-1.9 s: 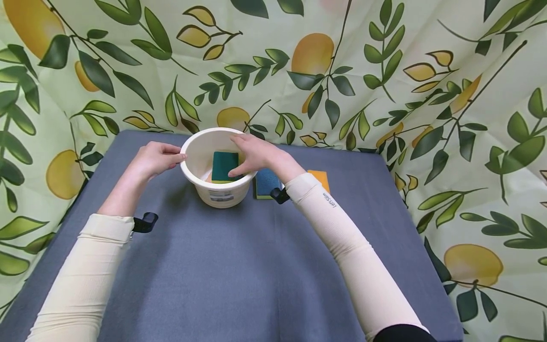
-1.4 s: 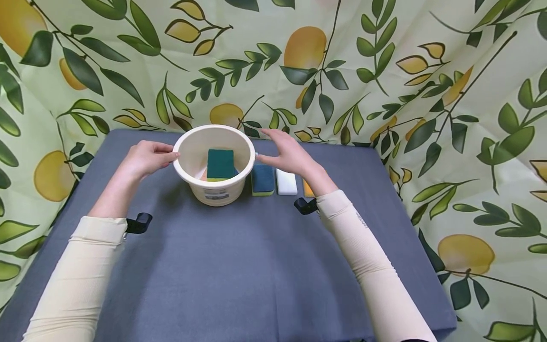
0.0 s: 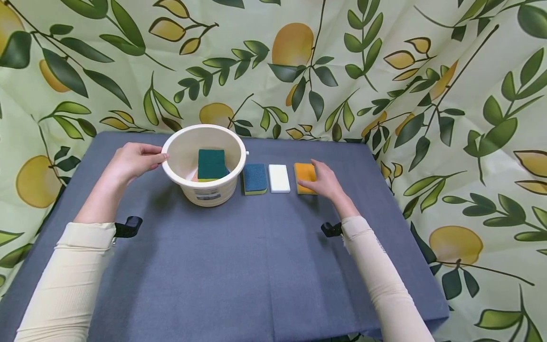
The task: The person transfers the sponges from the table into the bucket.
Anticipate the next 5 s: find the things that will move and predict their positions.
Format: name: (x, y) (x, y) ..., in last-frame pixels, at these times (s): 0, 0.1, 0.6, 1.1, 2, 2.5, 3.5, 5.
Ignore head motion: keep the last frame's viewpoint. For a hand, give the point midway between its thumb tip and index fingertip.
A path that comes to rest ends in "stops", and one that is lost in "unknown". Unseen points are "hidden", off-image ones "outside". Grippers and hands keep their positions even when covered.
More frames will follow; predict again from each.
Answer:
orange sponge: (305, 177) (305, 177) (304, 176) (303, 175) (303, 175) (303, 175) (305, 175) (298, 163)
right hand: (308, 170) (309, 172) (311, 176) (310, 181) (309, 181) (310, 181) (313, 180) (309, 167)

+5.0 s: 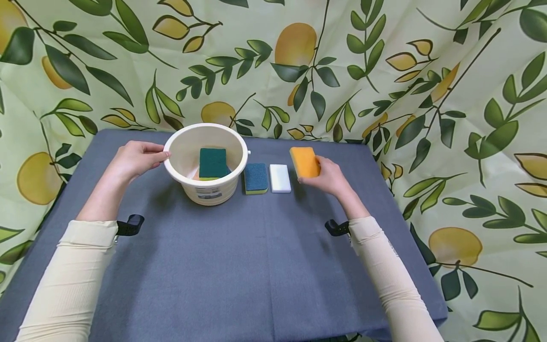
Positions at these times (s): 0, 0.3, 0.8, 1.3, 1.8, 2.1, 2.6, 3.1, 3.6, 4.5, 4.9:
orange sponge: (304, 162) (300, 159) (293, 153) (281, 145) (260, 143) (245, 142) (223, 145) (216, 147) (210, 149) (215, 159) (215, 159)
right hand: (311, 167) (306, 164) (300, 158) (288, 151) (266, 148) (250, 147) (229, 149) (221, 154) (215, 155) (245, 139) (265, 145)

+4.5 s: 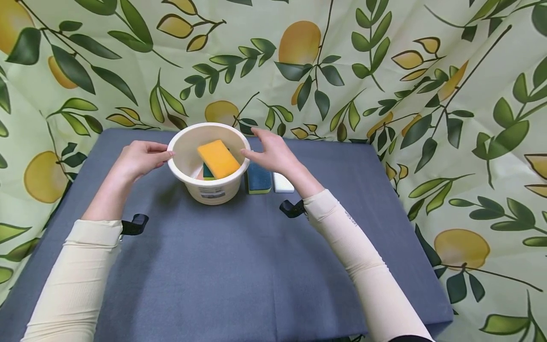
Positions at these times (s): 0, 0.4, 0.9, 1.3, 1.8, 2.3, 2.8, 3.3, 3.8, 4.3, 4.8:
right hand: (248, 139) (268, 145) (285, 161) (289, 170) (292, 176) (289, 181) stops

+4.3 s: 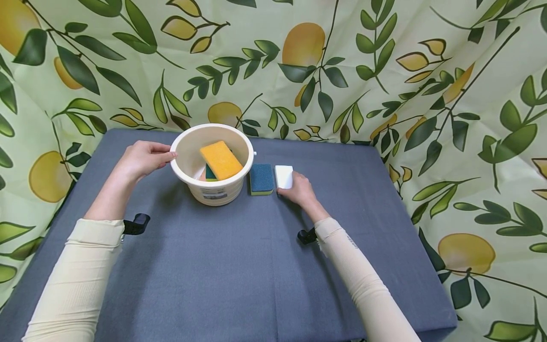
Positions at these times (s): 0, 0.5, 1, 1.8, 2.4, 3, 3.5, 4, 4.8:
white sponge: (284, 177) (286, 176) (288, 172) (289, 163) (285, 154) (263, 144) (242, 142) (227, 145) (219, 150)
right hand: (287, 183) (290, 181) (293, 177) (295, 169) (291, 160) (268, 153) (247, 152) (233, 154) (226, 159)

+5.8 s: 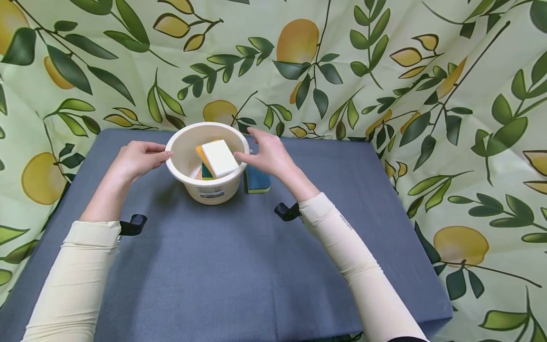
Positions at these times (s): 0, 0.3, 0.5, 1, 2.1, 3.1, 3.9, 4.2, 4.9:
blue and yellow sponge: (258, 179) (258, 179) (258, 179) (258, 179) (258, 176) (256, 174) (255, 174) (256, 174) (265, 167)
right hand: (243, 141) (254, 141) (259, 144) (266, 151) (264, 174) (260, 176) (260, 176) (260, 176) (270, 168)

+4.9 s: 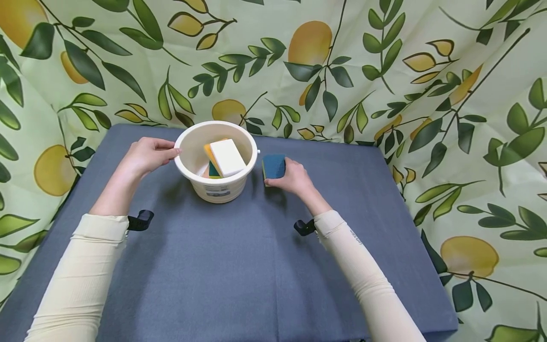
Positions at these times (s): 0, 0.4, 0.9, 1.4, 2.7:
blue and yellow sponge: (273, 168) (277, 159) (279, 144) (266, 137) (229, 138)
right hand: (277, 169) (281, 160) (283, 146) (271, 138) (233, 140)

